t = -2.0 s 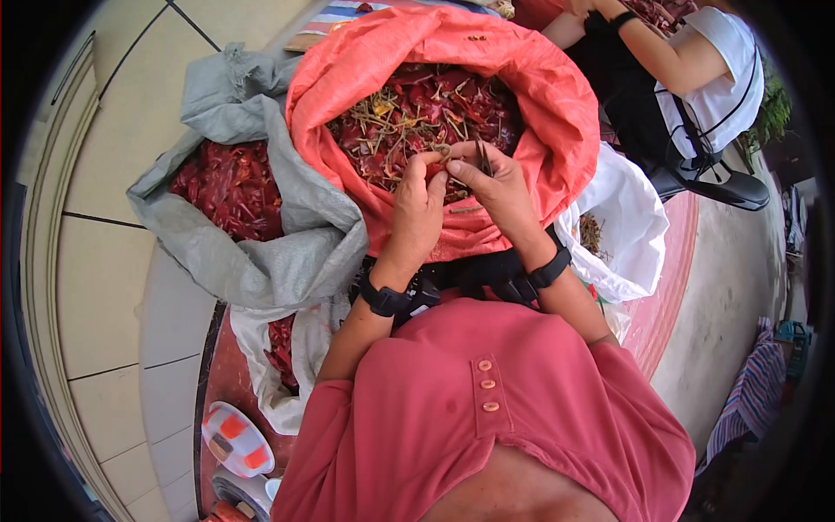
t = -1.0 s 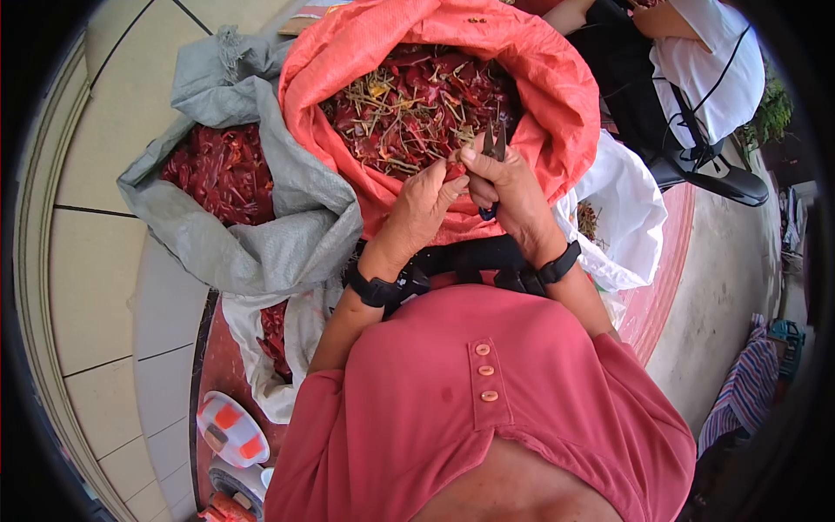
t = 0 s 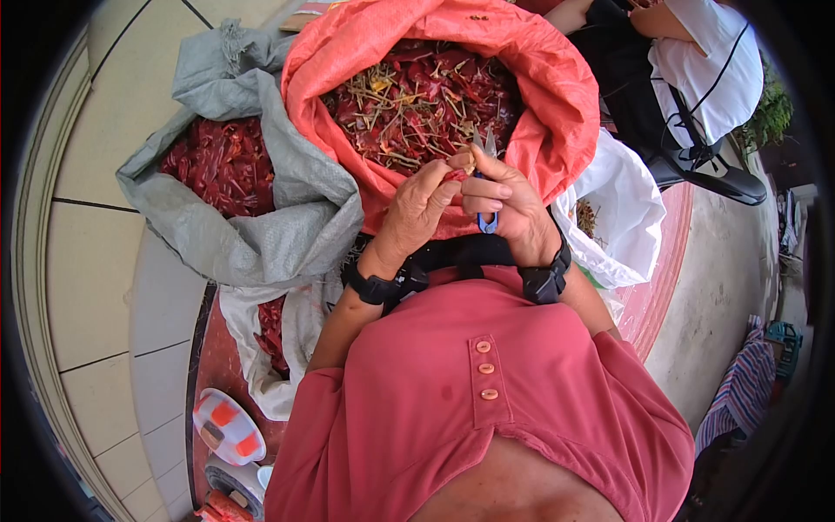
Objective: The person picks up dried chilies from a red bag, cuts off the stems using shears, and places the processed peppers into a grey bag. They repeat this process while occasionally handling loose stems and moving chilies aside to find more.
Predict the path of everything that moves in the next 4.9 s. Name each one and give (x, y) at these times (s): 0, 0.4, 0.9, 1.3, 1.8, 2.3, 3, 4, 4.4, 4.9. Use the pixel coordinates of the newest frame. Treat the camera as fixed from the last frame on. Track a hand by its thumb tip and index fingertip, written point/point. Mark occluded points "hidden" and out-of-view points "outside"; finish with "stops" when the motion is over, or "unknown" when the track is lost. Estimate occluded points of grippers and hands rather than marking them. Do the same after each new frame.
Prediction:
small blue-handled shears: (487, 172) (596, 150) (536, 161) (486, 172) (482, 173) (504, 181) hidden hidden (475, 106) (511, 152)
dried red chili: (453, 176) (434, 163) (462, 168) (458, 175) (460, 184) (410, 163) hidden hidden hidden hidden
dried red chili: hidden hidden hidden hidden hidden hidden hidden hidden (443, 119) (462, 158)
left hand: (453, 181)/(456, 172) (424, 162)/(446, 171) (455, 158)/(470, 176) (451, 159)/(468, 170) (461, 167)/(472, 182) (415, 172)/(411, 148) (436, 231)/(444, 217) (202, 188)/(167, 179) (376, 178)/(367, 128) (478, 175)/(472, 127)
right hand: (477, 146)/(467, 159) (572, 139)/(571, 144) (529, 175)/(526, 174) (476, 176)/(485, 173) (470, 178)/(478, 176) (499, 157)/(498, 179) (470, 96)/(481, 84) (433, 88)/(430, 80) (449, 106)/(444, 102) (501, 145)/(485, 149)

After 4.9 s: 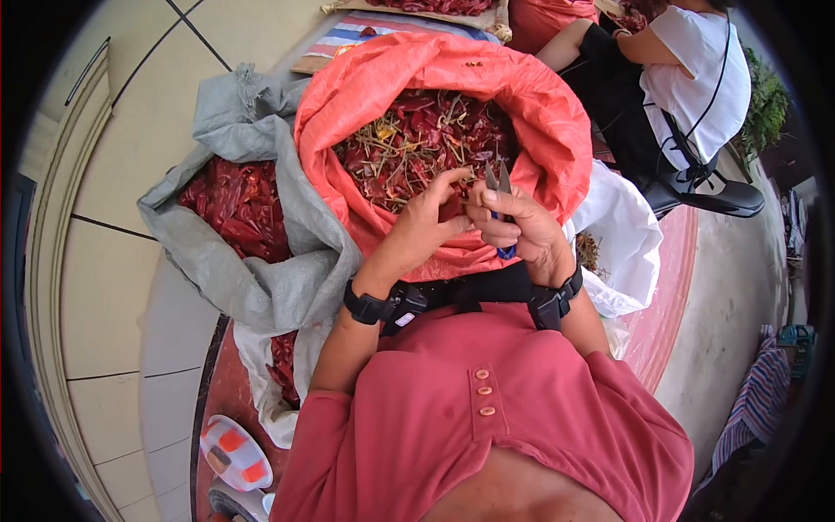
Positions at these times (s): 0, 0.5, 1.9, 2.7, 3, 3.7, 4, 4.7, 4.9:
small blue-handled shears: (500, 198) (495, 196) hidden (548, 224) (476, 197) (489, 197) (497, 196) (499, 194) (488, 217)
dried red chili: (459, 204) (454, 200) (245, 240) (254, 251) stops
dried red chili: hidden hidden hidden hidden hidden (450, 210) (458, 209) (465, 195) (463, 209)
left hand: (472, 220)/(466, 176) (468, 207)/(461, 190) (248, 239)/(210, 211) (445, 155)/(435, 158) (459, 188)/(450, 191) (475, 209)/(461, 169) (474, 210)/(468, 182) (459, 184)/(461, 202) (454, 196)/(463, 210)
right hand: (490, 193)/(477, 197) (462, 192)/(463, 184) (601, 222)/(610, 216) (535, 221)/(536, 214) (455, 212)/(452, 181) (469, 200)/(465, 201) (474, 196)/(470, 196) (482, 177)/(478, 180) (481, 182)/(476, 183)

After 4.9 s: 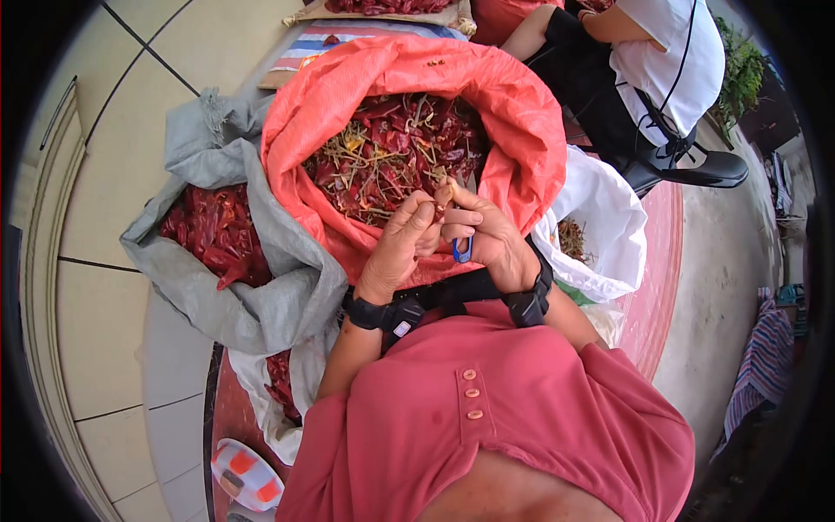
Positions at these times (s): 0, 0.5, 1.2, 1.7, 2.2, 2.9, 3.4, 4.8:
small blue-handled shears: (462, 219) (601, 203) (489, 255) (514, 208) (455, 269) (550, 242) (594, 229) (518, 255)
red woven sack of chilies: (411, 159) (411, 159) (412, 160) (414, 159) (414, 167) (414, 169) (413, 164) (408, 133)
dried red chili: (437, 213) (414, 207) (206, 270) (206, 270) (206, 270) (206, 270) (206, 270) hidden
left hand: (423, 203)/(434, 216) (417, 218)/(424, 201) (400, 271)/(400, 232) (382, 230)/(382, 218) (391, 245)/(393, 231) (396, 294)/(401, 277) (389, 305)/(395, 291) (345, 83)/(351, 73)
right hand: (451, 185)/(446, 186) (577, 192)/(578, 185) (483, 260)/(478, 238) (494, 205)/(500, 195) (456, 271)/(440, 259) (455, 267)/(447, 253) (587, 227)/(591, 216) (507, 257)/(508, 242)

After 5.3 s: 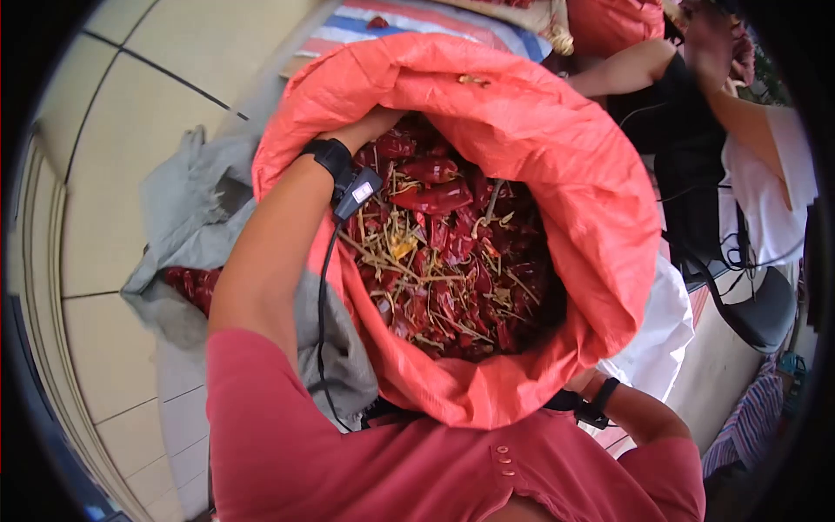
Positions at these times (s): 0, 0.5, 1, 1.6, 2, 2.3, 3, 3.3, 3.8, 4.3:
small blue-handled shears: hidden hidden hidden hidden hidden (647, 420) (627, 391) (598, 315) hidden hidden
red woven sack of chilies: (457, 232) (467, 221) (476, 217) (480, 228) (481, 219) (463, 203) stops
dried red chili: hidden hidden hidden hidden hidden hidden (343, 246) (316, 250) hidden hidden
left hand: (420, 94)/(419, 87) (482, 178)/(477, 169) (500, 161)/(504, 134) (545, 167)/(523, 122) (496, 307)/(509, 284) (444, 320)/(481, 307) (340, 239)/(369, 182) (257, 175)/(321, 168) unknown
right hand: (534, 366)/(532, 347) (552, 374)/(552, 350) (589, 386)/(589, 383) (633, 445)/(630, 447) (640, 436)/(634, 439) (638, 417)/(643, 414) (563, 432)/(574, 384) (441, 403)/(481, 301) unknown

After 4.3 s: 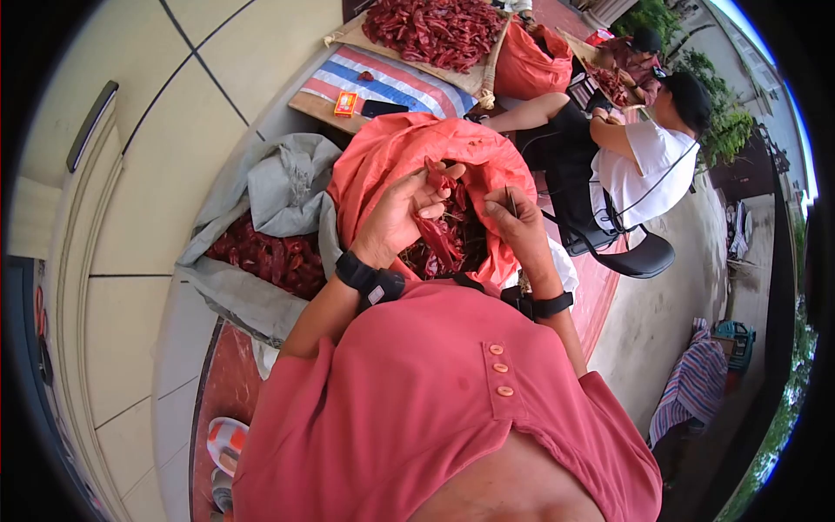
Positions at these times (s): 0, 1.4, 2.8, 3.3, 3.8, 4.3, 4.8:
small blue-handled shears: (510, 202) (430, 176) (477, 169) (496, 207) (507, 234) (515, 253) (482, 208)
dried red chili: (438, 176) (405, 189) (428, 198) hidden hidden hidden hidden
dried red chili: hidden hidden hidden hidden hidden (436, 221) (448, 208)
left hand: (419, 166)/(443, 164) (410, 150)/(427, 155) (432, 198)/(447, 205) (309, 260)/(308, 253) (428, 226)/(436, 224) (426, 229)/(433, 222) (453, 223)/(453, 204)
right hand: (488, 206)/(488, 202) (402, 192)/(399, 185) (458, 157)/(455, 163) (537, 258)/(540, 265) (523, 267)/(523, 272) (501, 253)/(501, 254) (461, 215)/(460, 204)

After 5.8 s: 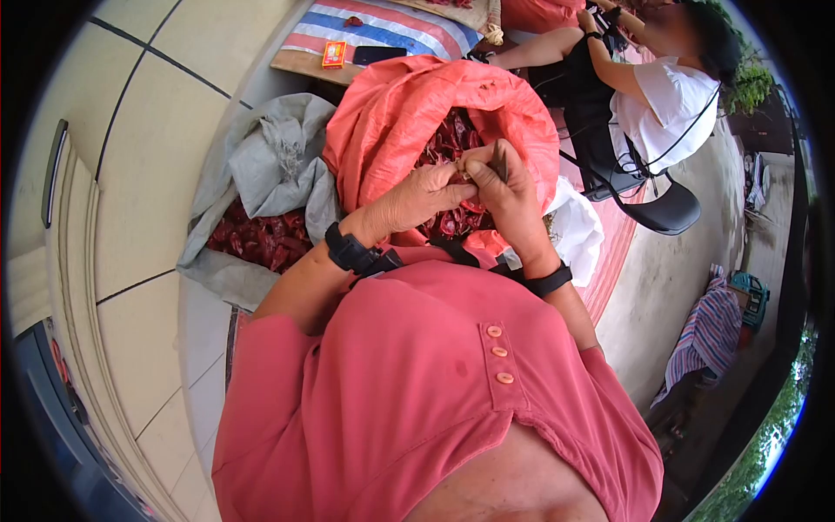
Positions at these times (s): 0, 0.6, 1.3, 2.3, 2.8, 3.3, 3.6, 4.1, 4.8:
small blue-handled shears: (498, 167) (485, 183) (580, 216) (521, 203) (500, 178) (469, 187) (495, 169) (484, 194) (576, 237)
dried red chili: (455, 177) (454, 194) (295, 235) hidden hidden hidden hidden hidden hidden
dried red chili: hidden hidden hidden (439, 185) (453, 182) (450, 182) (458, 176) (453, 185) hidden
left hand: (476, 188)/(475, 198) (460, 208)/(454, 196) (297, 239)/(290, 235) (436, 197)/(442, 171) (460, 201)/(465, 169) (454, 186)/(456, 181) (466, 185)/(453, 181) (453, 194)/(455, 179) (278, 242)/(273, 232)
right hand: (468, 168)/(470, 166) (476, 169)/(472, 172) (564, 211)/(567, 209) (502, 211)/(501, 203) (471, 182)/(471, 175) (467, 182)/(469, 174) (474, 164)/(475, 169) (476, 166)/(471, 172) (566, 232)/(568, 228)

